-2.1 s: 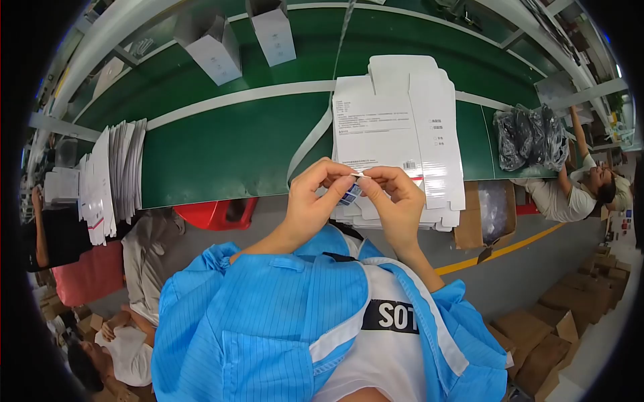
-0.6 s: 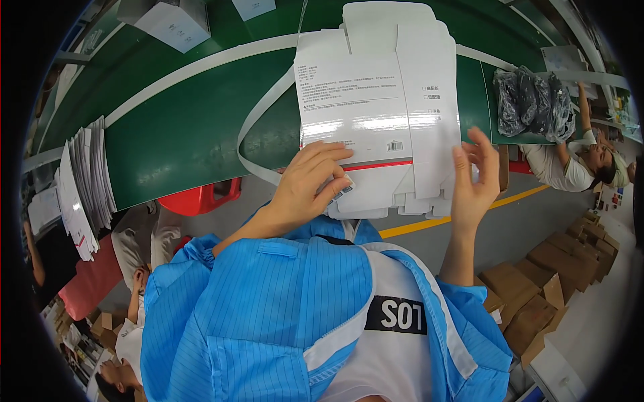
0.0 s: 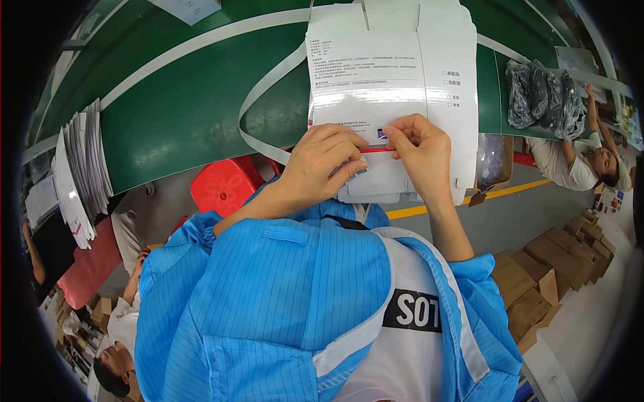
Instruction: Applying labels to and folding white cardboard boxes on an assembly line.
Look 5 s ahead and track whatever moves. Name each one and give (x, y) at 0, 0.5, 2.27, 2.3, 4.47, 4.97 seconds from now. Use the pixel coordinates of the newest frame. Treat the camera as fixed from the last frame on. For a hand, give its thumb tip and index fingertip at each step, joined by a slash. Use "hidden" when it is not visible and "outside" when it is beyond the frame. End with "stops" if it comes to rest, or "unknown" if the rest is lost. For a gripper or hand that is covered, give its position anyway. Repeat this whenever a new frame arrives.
long white strip of purple labels: (249, 103) (245, 102) (238, 113) (237, 114) hidden (178, 292)
flat white cardboard box: (390, 88) (390, 88) (391, 80) (391, 80) (389, 59) (395, 60)
small purple label: (383, 133) (380, 130) hidden hidden (384, 117) (384, 117)
right hand: (388, 129)/(389, 130) (387, 128)/(389, 130) (463, 114)/(474, 105) (463, 114)/(474, 104) (457, 90)/(469, 79) (458, 82)/(468, 72)

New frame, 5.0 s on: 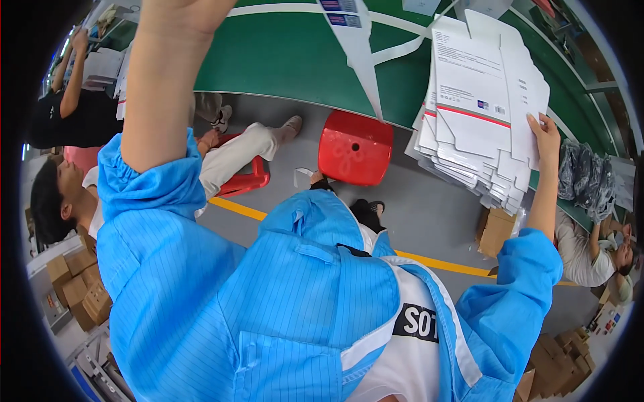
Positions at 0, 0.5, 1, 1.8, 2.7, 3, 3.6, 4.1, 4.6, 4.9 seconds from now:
long white strip of purple labels: (355, 42) (413, 103) (355, 45) (247, 44) (355, 160) (341, 182) (354, 157) (320, 153) (273, 163) (403, 69)
flat white cardboard box: (486, 88) (480, 78) (481, 89) (492, 97) hidden hidden hidden (488, 75) stops
red plastic stool: (355, 148) (355, 148) (355, 148) (355, 148) (355, 148) (355, 148) (355, 148) (391, 134) (429, 159) hidden
right hand: (528, 116)/(536, 114) (523, 109)/(531, 109) (526, 115)/(533, 115) (534, 122)/(541, 122) (378, 194)/(380, 189) (379, 185)/(381, 182) (360, 95)/(358, 88) (392, 133)/(393, 127) (477, 179)/(476, 172) (528, 115)/(548, 113)

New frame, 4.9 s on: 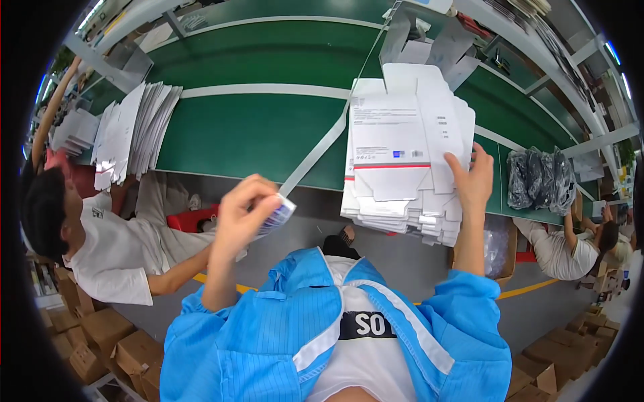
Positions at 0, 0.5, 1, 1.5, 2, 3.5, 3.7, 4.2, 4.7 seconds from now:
long white strip of purple labels: (312, 159) (315, 128) (330, 127) (396, 185) (343, 145) (320, 142) stops
flat white cardboard box: (406, 131) (472, 146) (490, 176) (485, 162) stops
small purple label: (399, 154) (463, 171) (483, 191) (475, 182) (475, 182) hidden hidden hidden hidden
small purple label: hidden hidden hidden hidden (404, 173) (391, 171) stops
left hand: (276, 201)/(275, 203) (329, 158)/(332, 165) (316, 129)/(319, 135) (391, 169)/(388, 168) (394, 179)/(395, 174) (376, 192)/(372, 185) (376, 191)/(371, 185) (377, 192)/(372, 185) (366, 184)/(361, 180)
right hand: (451, 157)/(473, 147) (505, 189)/(506, 185) (502, 207)/(502, 203) (462, 167)/(466, 151) (404, 182)/(408, 175) (396, 173)/(397, 175) (394, 172)/(395, 175) (392, 172)/(395, 176) (446, 171)/(462, 163)

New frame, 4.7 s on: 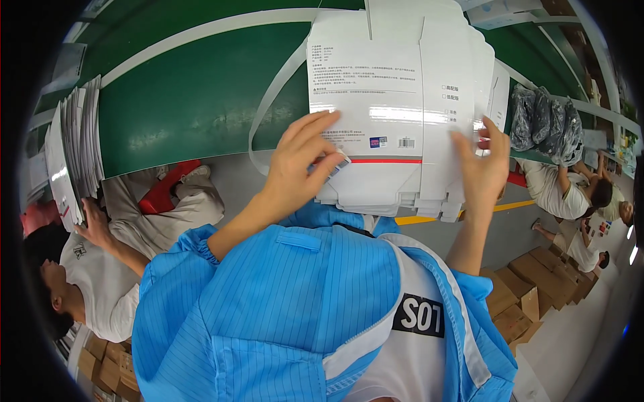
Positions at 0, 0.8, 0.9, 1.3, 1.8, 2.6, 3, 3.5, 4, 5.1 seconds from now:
long white strip of purple labels: (261, 113) (295, 96) (291, 94) (285, 144) (278, 149) (286, 138) (264, 107) (265, 102) (272, 94) (259, 118)
flat white cardboard box: (390, 103) (516, 121) (504, 115) (504, 115) (504, 115) (504, 115) (504, 115) (504, 115) (504, 115) hidden
flat white cardboard box: hidden (390, 100) (390, 100) (390, 100) (390, 100) (390, 100) (390, 100) (390, 100) (392, 101) (506, 133)
small purple label: (378, 142) (501, 139) (501, 141) (503, 156) hidden hidden hidden hidden hidden hidden
small purple label: hidden hidden hidden hidden (384, 151) (378, 145) (381, 148) (381, 148) (492, 162) (492, 162)
left hand: (343, 164)/(336, 160) (363, 147)/(362, 145) (368, 146)/(368, 143) (383, 172)/(384, 162) (366, 173)/(364, 169) (354, 184)/(347, 176) (354, 183)/(348, 174) (358, 183)/(352, 176) (347, 190)/(339, 185) (369, 140)/(367, 137)
right hand: (454, 135)/(476, 126) (542, 153)/(546, 148) (537, 139)/(541, 132) (391, 178)/(397, 158) (381, 169)/(390, 159) (385, 144)/(385, 144) (381, 143)/(384, 145) (380, 142)/(384, 146) (449, 133)/(469, 127) (533, 144)/(540, 131)

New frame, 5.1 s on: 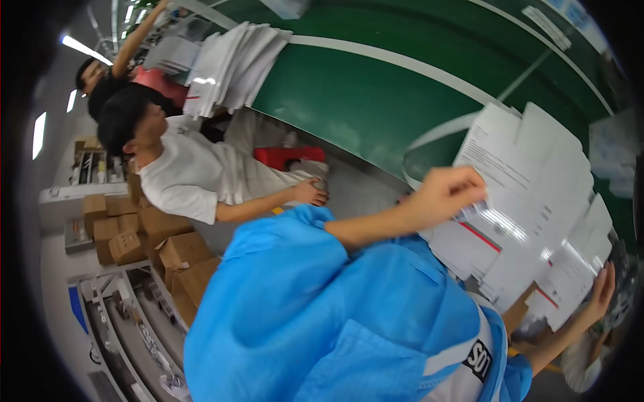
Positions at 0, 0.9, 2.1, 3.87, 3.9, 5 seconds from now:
long white strip of purple labels: (421, 142) (437, 132) (429, 132) (474, 146) (476, 146) (453, 134)
flat white cardboard box: (576, 266) (579, 251) (579, 251) (579, 251) (579, 251) hidden
flat white cardboard box: (508, 196) (508, 196) (508, 196) (583, 272) (576, 272) (587, 229)
small purple label: hidden (485, 224) (475, 219) (566, 293) (559, 294) hidden
left hand: (482, 198)/(481, 197) (468, 226)/(462, 222) (454, 234)/(452, 225) (458, 227)/(454, 223) (460, 226)/(455, 223) (484, 215)/(483, 215)
right hand: (592, 281)/(602, 272) (493, 229)/(494, 227) (480, 221)/(481, 224) (590, 310)/(593, 305) (585, 309)/(587, 307) (492, 236)/(508, 220)

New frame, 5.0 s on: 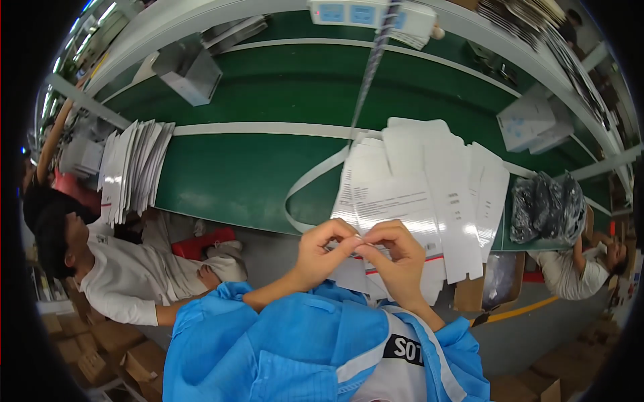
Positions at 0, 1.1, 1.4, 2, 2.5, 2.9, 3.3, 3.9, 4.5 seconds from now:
flat white cardboard box: (418, 206) (418, 206) (418, 206) (418, 206) (418, 206) (418, 206) (418, 206) (428, 214) (502, 214)
small purple label: hidden (362, 247) (391, 246) (404, 252) (402, 254) (401, 254) (400, 251) (421, 257) hidden
left hand: (352, 238)/(352, 238) (354, 250)/(349, 250) (352, 261)/(349, 258) (375, 274)/(372, 268) (380, 274)/(376, 269) (380, 276)/(378, 270) (380, 279)/(378, 272) (369, 268)/(369, 266) (360, 240)/(360, 238)
right hand: (365, 251)/(371, 233) (370, 247)/(371, 248) (398, 245)/(398, 246) (409, 248)/(411, 249) (407, 250)/(410, 251) (407, 249)/(409, 251) (406, 250)/(415, 245) (496, 236)/(500, 230) (463, 228)/(470, 208)

